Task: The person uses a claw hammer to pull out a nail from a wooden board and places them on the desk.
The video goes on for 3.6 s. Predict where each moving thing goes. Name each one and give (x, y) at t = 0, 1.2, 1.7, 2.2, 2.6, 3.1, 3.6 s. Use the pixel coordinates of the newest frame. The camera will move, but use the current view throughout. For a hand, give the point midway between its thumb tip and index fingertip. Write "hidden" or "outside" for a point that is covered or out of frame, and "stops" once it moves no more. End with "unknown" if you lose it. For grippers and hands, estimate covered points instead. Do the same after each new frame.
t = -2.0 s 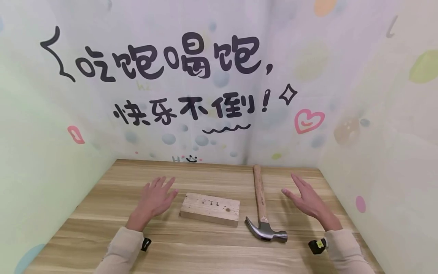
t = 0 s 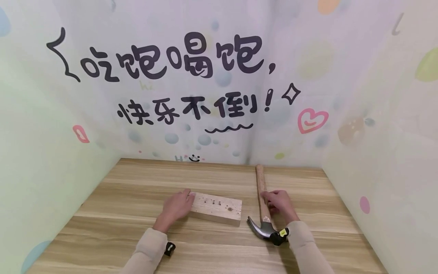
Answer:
claw hammer with wooden handle: (264, 206) (272, 205) (276, 203) (278, 202) (279, 201) (278, 198) (269, 195)
small wooden board: (213, 208) (214, 208) (217, 209) (219, 209) (223, 211) (227, 213) (230, 216)
left hand: (191, 191) (193, 193) (196, 191) (201, 189) (208, 187) (217, 185) (224, 187)
right hand: (262, 195) (267, 192) (269, 186) (275, 185) (275, 186) (272, 186) (261, 186)

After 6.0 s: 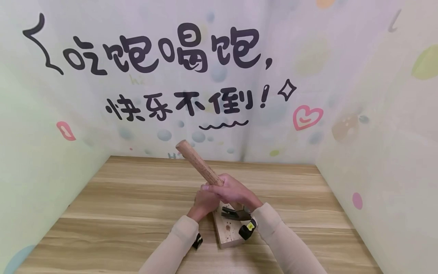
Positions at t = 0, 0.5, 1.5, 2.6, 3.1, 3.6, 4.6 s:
claw hammer with wooden handle: (220, 186) (221, 186) (226, 184) (242, 181) (254, 181) (256, 181) (260, 174)
right hand: (206, 192) (206, 190) (215, 190) (233, 183) (244, 181) (247, 179) (251, 174)

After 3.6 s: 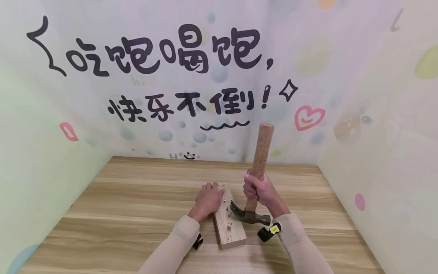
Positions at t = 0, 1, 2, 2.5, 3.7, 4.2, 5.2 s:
small metal nail: (231, 209) (233, 206) (229, 205) hidden hidden (213, 192) hidden
left hand: (219, 187) (212, 187) (231, 208) (231, 210) (227, 207) (212, 195) (188, 205)
right hand: (248, 180) (252, 175) (249, 173) (247, 174) (249, 171) (248, 174) (241, 179)

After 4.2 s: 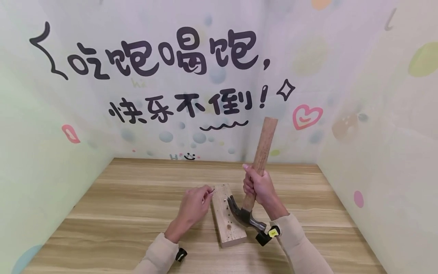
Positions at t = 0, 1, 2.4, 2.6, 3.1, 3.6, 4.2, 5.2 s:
claw hammer with wooden handle: (257, 178) (250, 180) (249, 181) (250, 181) (250, 181) (250, 182) (238, 182) (227, 179)
small metal nail: (212, 191) hidden hidden hidden hidden (188, 209) stops
left hand: (212, 194) (188, 204) (192, 203) (202, 196) (216, 187) (220, 186) stops
right hand: (247, 172) (239, 178) (238, 181) (238, 181) (237, 181) (237, 181) (225, 184) (215, 181)

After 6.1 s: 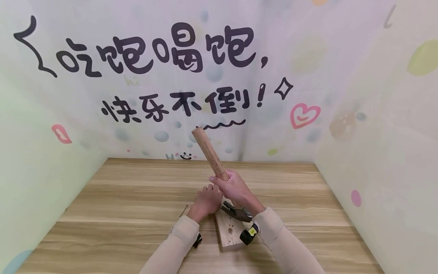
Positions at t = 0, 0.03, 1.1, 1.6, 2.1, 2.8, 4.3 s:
claw hammer with wooden handle: (224, 179) (224, 179) (227, 179) (243, 183) (251, 187) (272, 178) (259, 179)
small metal nail: hidden hidden hidden (228, 207) (230, 207) (237, 200) (225, 203)
left hand: (218, 190) (218, 190) (219, 187) (219, 190) (219, 189) (219, 189) (226, 206)
right hand: (212, 181) (212, 181) (215, 182) (230, 185) (239, 186) (260, 178) (248, 179)

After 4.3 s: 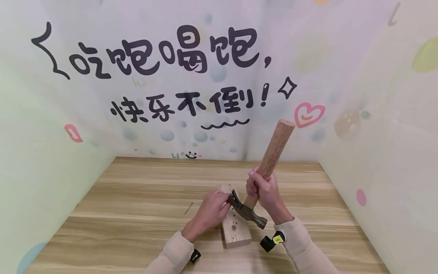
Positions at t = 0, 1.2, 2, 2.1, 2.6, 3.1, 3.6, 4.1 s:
claw hammer with wooden handle: (262, 177) (261, 178) (265, 176) (265, 176) (260, 180) (254, 180) stops
small metal nail: (229, 200) hidden hidden hidden (211, 184) hidden hidden hidden
left hand: (230, 203) (231, 202) (231, 198) (231, 198) (211, 186) (188, 196) (181, 202) (183, 202)
right hand: (251, 177) (252, 173) (256, 167) (257, 168) (249, 177) (243, 177) stops

